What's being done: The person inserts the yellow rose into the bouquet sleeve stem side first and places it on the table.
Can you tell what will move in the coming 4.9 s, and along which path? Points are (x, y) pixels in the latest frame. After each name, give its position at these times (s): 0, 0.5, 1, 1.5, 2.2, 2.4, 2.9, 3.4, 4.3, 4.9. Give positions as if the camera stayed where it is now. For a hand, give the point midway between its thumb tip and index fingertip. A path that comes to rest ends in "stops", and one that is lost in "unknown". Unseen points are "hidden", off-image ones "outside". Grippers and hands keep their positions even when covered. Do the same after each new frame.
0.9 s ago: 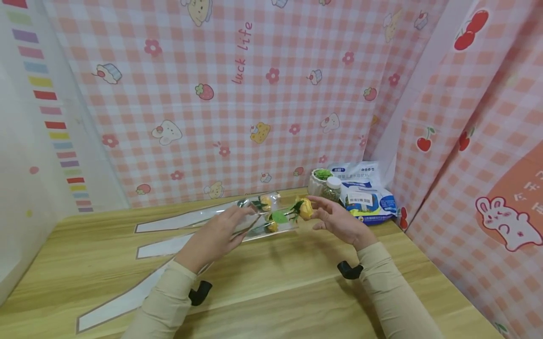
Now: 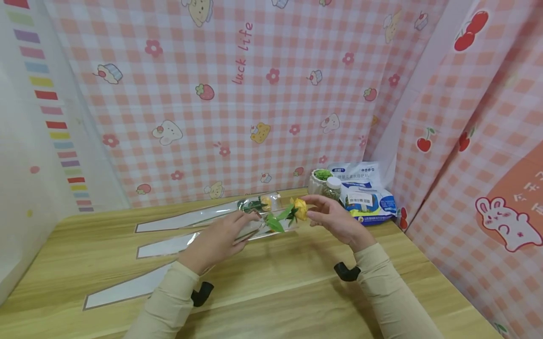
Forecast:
yellow rose with green stem: (286, 214) (283, 219) (277, 220) (272, 221) (264, 227) (264, 227) (263, 228) (266, 225) (261, 225) (256, 231)
clear and white bouquet sleeve: (148, 282) (149, 279) (152, 276) (149, 281) (148, 284) (149, 283) (153, 278) (161, 269) (162, 267) (158, 265)
left hand: (254, 228) (255, 228) (256, 230) (256, 230) (256, 230) (257, 229) (258, 230) (243, 230) stops
right hand: (301, 205) (297, 208) (291, 210) (286, 213) (276, 218) (275, 219) (276, 220) (280, 216) (276, 216) (271, 223)

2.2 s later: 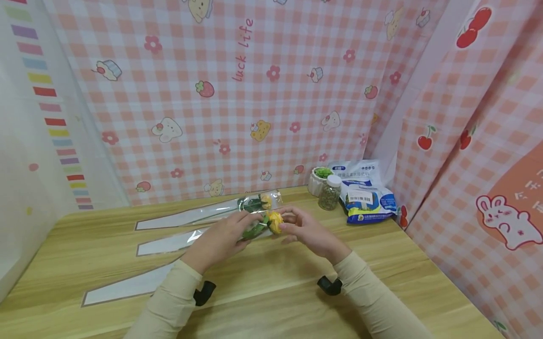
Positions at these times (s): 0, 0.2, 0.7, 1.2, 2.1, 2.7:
clear and white bouquet sleeve: (148, 282) (149, 281) (153, 276) (161, 267) (162, 265) (158, 262)
left hand: (256, 228) (257, 227) (259, 228) (243, 228) stops

